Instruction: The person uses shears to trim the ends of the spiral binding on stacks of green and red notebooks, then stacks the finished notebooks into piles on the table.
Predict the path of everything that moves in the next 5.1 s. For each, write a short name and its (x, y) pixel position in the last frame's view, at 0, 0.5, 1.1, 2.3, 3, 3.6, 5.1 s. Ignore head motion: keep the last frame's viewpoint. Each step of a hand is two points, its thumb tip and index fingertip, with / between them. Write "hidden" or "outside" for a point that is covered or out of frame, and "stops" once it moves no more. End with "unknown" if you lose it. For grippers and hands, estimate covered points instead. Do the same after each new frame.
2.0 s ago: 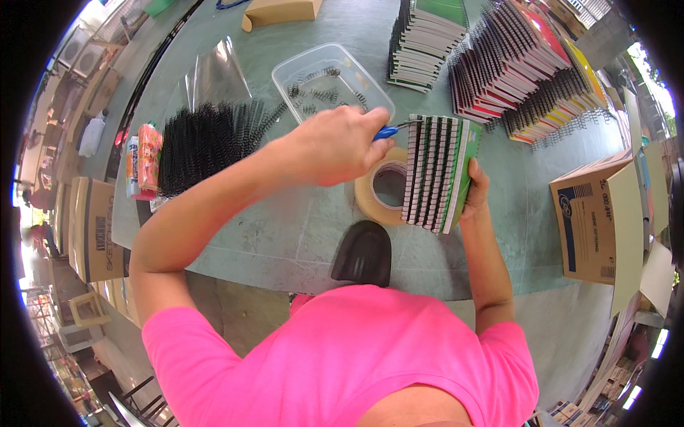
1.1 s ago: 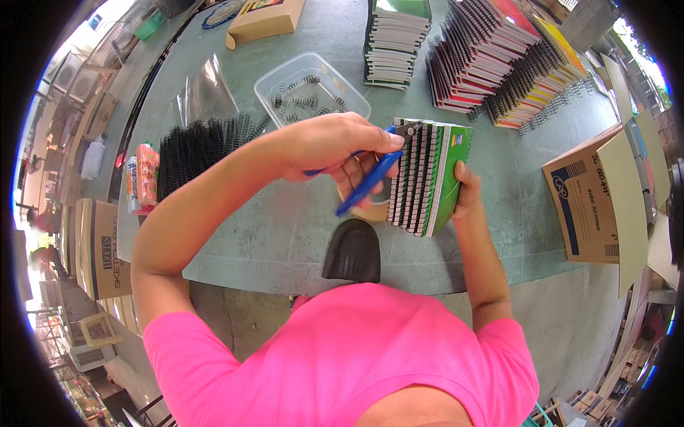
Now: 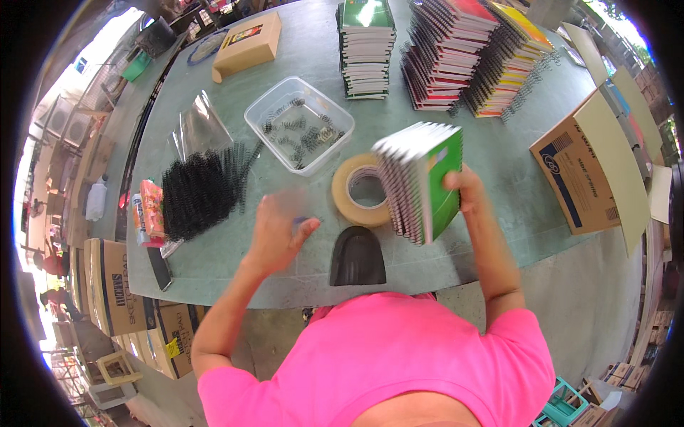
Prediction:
small bundle of green spiral notebooks: (420, 181) (438, 214) outside stops
stack of yellow spiral notebooks: (507, 64) (507, 64) (507, 64) (507, 64) (507, 64) (507, 64) (533, 71)
left hand: (315, 227)/(299, 191) (405, 209)/(407, 149) outside/(337, 18) (425, 128)/(428, 118) (473, 125)/(453, 99) (473, 132)/(456, 112) (486, 95)/(486, 103)
right hand: (438, 187)/(415, 156) (437, 196)/(431, 145) outside (477, 129)/(481, 124) (518, 136)/(519, 126) (547, 173)/(549, 174) (528, 112)/(516, 106)

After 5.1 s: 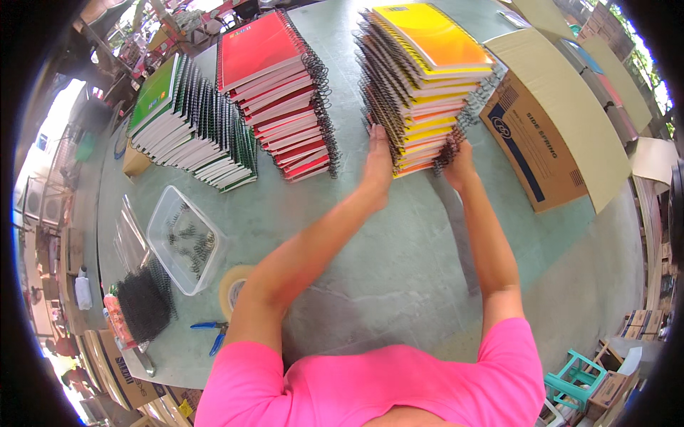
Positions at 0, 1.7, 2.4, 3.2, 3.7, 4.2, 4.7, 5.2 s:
stack of yellow spiral notebooks: (421, 91) (479, 186) stops
stack of red spiral notebooks: (289, 128) (366, 165) (412, 243) (392, 257) stops
bundle of red spiral notebooks: (264, 64) (367, 89) (468, 191) (471, 204) (480, 197) (481, 199) (391, 343) (234, 300)
left hand: (379, 131)/(390, 133) (309, 166)/(317, 157) (367, 217)/(358, 203) (397, 163)/(407, 166) (435, 159)/(406, 165) (433, 149)/(435, 148) (262, 275)/(363, 282) (163, 238)/(230, 239)
right hand: (450, 128)/(433, 123) (405, 160)/(379, 153) (510, 225)/(464, 220) (492, 144)/(467, 158) (504, 144)/(466, 158) (519, 147)/(474, 159) (456, 390)/(400, 305) (252, 329)/(293, 238)

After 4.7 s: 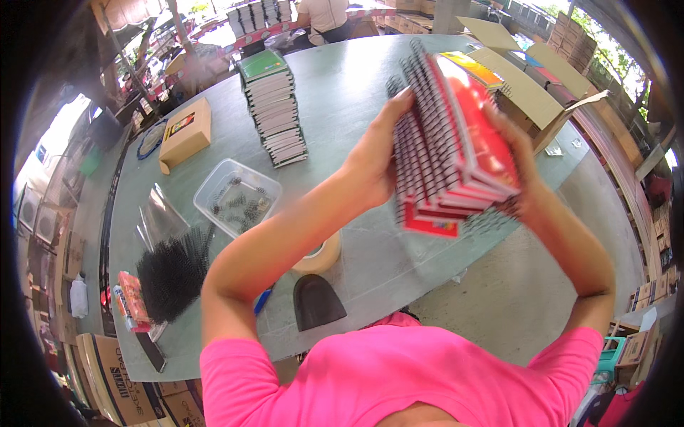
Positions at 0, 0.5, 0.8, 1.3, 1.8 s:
bundle of red spiral notebooks: (454, 144) (327, 195) (327, 204) (354, 201) (329, 205)
left hand: (405, 95)/(433, 120) (271, 145)/(320, 158) (278, 160)/(315, 168) (368, 208)/(354, 164) (290, 161)/(308, 177)
right hand: (483, 108)/(452, 119) (332, 231)/(371, 151) (335, 238)/(364, 162) (332, 238)/(354, 169) (325, 237)/(360, 157)

